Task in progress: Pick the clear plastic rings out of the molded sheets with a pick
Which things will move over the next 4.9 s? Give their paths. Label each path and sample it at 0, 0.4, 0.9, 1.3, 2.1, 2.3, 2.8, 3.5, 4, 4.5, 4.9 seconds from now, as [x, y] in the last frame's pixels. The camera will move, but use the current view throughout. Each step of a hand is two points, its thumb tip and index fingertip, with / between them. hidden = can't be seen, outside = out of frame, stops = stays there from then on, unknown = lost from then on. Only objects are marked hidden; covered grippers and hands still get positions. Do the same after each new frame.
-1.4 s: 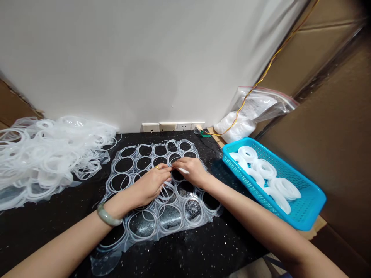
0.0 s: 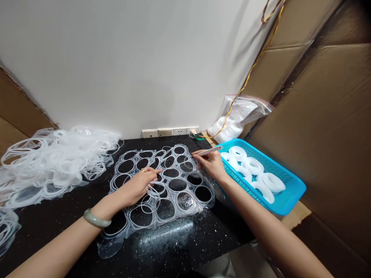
clear molded ring sheet: [157, 192] [153, 190] [154, 183] [153, 183] [151, 188] [157, 191] [153, 187] [150, 187] [150, 189] [150, 192] [150, 193]
slim metal pick: [208, 151] [212, 161] [233, 177] [223, 191] [218, 209] [226, 203] [219, 198] [213, 202] [212, 214] [216, 179] [221, 185]
bunch of clear plastic rings: [152, 193] [141, 192] [167, 203] [182, 211] [167, 223] [169, 178] [169, 207] [169, 248] [171, 248] [170, 250] [171, 246]
left hand: [155, 180]/[155, 188] [142, 180]/[146, 183] [174, 188]/[182, 186] [191, 198]/[193, 200] [167, 212]/[168, 219] [172, 172]/[173, 177] [174, 198]/[183, 188] [185, 235]/[194, 228] [186, 233]/[195, 228] [185, 233]/[193, 236] [188, 230]/[195, 237]
right hand: [193, 155]/[192, 156] [198, 167]/[197, 169] [213, 173]/[208, 169] [203, 195]/[196, 194] [203, 209]/[192, 205] [206, 199]/[196, 194] [204, 202]/[199, 202] [198, 209]/[197, 213] [199, 215]/[193, 215] [207, 175]/[201, 174] [206, 185]/[202, 186]

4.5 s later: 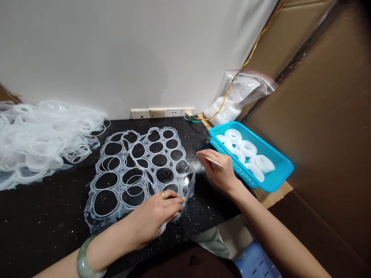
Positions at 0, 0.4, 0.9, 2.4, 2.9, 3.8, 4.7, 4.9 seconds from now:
clear molded ring sheet: [141, 175] [141, 176] [145, 173] [148, 173] [146, 172] [146, 175] [143, 172] [143, 172]
slim metal pick: [211, 161] [216, 166] [228, 186] [223, 196] [211, 198] [215, 186] [200, 165] [200, 165]
bunch of clear plastic rings: [163, 227] [164, 224] [179, 206] [171, 194] [156, 180] [158, 205] [172, 213] [171, 213]
left hand: [178, 212]/[186, 213] [181, 209]/[188, 215] [191, 194]/[194, 194] [186, 185]/[181, 195] [165, 169]/[164, 175] [163, 196]/[166, 193] [184, 194]/[189, 193] [185, 194]/[189, 193]
right hand: [202, 157]/[196, 156] [201, 167]/[196, 167] [210, 183]/[202, 178] [208, 184]/[200, 178] [199, 184]/[193, 179] [204, 183]/[194, 176] [188, 173]/[186, 177] [188, 174]/[186, 176]

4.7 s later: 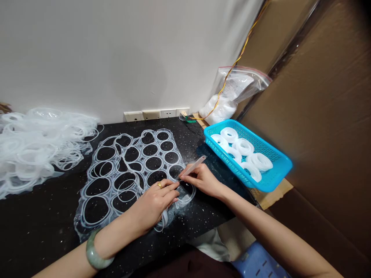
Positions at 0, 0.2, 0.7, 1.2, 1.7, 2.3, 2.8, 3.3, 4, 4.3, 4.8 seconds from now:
slim metal pick: [193, 167] [193, 167] [192, 173] [185, 163] [180, 144] [208, 156] [201, 177] [202, 184] [198, 157] [190, 153] [190, 150]
bunch of clear plastic rings: [163, 219] [163, 219] [164, 217] [162, 218] [160, 207] [164, 176] [162, 169] [154, 172] [164, 184] [166, 189] [166, 189]
left hand: [176, 198]/[182, 197] [177, 198]/[182, 196] [176, 196]/[180, 198] [176, 198]/[180, 206] [173, 190]/[177, 194] [177, 168]/[173, 171] [175, 160]/[174, 164] [166, 159]/[166, 165] [168, 172]/[176, 169] [169, 175]/[178, 175] [168, 175]/[177, 175]
right hand: [180, 177]/[179, 180] [181, 177]/[179, 180] [182, 179]/[179, 181] [181, 160]/[176, 163] [173, 155]/[171, 155] [191, 156]/[185, 156] [187, 171]/[181, 165] [188, 175]/[183, 168] [186, 156]/[180, 157] [176, 160]/[175, 160] [176, 159]/[176, 161]

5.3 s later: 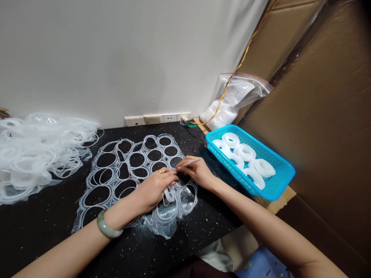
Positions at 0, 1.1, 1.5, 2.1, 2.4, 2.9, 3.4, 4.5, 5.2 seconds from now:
slim metal pick: [188, 164] [181, 167] [182, 162] [188, 147] [179, 144] [180, 145] [179, 147] [187, 140] [201, 167]
bunch of clear plastic rings: [169, 195] [168, 196] [167, 198] [162, 198] [161, 183] [160, 184] [161, 183] [155, 182] [140, 183]
left hand: [173, 182]/[181, 181] [173, 183]/[180, 187] [169, 186]/[178, 188] [168, 183]/[177, 181] [165, 169]/[173, 166] [164, 170]/[173, 167] [162, 170]/[173, 167] [152, 171]/[168, 168] [140, 174]/[152, 170]
right hand: [178, 167]/[177, 169] [176, 168]/[173, 171] [177, 161]/[175, 162] [176, 155]/[175, 156] [169, 153]/[168, 154] [169, 153]/[169, 155] [169, 154]/[168, 155] [175, 146]/[174, 148] [188, 169]/[187, 172]

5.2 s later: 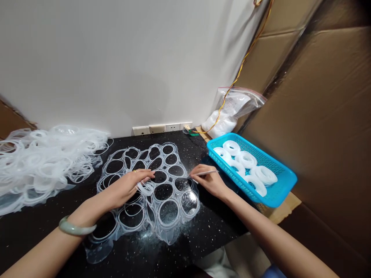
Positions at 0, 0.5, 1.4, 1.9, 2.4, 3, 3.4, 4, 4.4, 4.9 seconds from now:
clear molded ring sheet: [146, 193] [150, 195] [127, 202] outside outside hidden hidden hidden hidden hidden
slim metal pick: [203, 174] [219, 189] [151, 194] hidden [164, 168] [181, 171] [183, 158] [185, 162] stops
bunch of clear plastic rings: [146, 188] [118, 201] [14, 271] hidden outside [21, 242] outside [134, 207] [140, 193] [132, 190]
left hand: [146, 179]/[157, 176] [133, 178]/[139, 179] [81, 215]/[83, 218] unknown
right hand: [191, 175]/[190, 178] [203, 185]/[195, 183] [150, 189]/[149, 186] outside [165, 160]/[164, 160] [182, 164]/[178, 157] [191, 161]/[186, 160] [146, 191]/[139, 185] [151, 182]/[148, 184] [162, 178]/[161, 182]

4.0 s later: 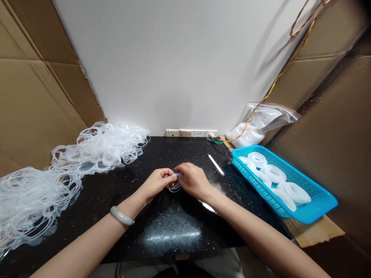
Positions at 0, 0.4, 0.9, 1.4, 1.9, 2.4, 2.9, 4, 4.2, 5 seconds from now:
bunch of clear plastic rings: [175, 182] [177, 175] [169, 172] [163, 171] [169, 169] stops
small bunch of clear plastic rings: hidden hidden [185, 177] [186, 174] [188, 172] [193, 171] [195, 171] [200, 171] [200, 173] [198, 170]
left hand: [181, 178]/[176, 182] [176, 173]/[173, 177] [170, 171]/[167, 175] [160, 169]/[159, 171] [162, 167]/[161, 166] [184, 168]/[184, 165] [184, 161]/[184, 162] [192, 168]/[192, 168] [196, 167]/[195, 166] [195, 162]/[194, 163]
right hand: [179, 177]/[173, 172] [181, 173]/[178, 174] [188, 172]/[187, 176] [191, 167]/[187, 168] [193, 165]/[191, 167] [199, 165]/[198, 166] [204, 165]/[202, 165] [215, 170]/[212, 170] stops

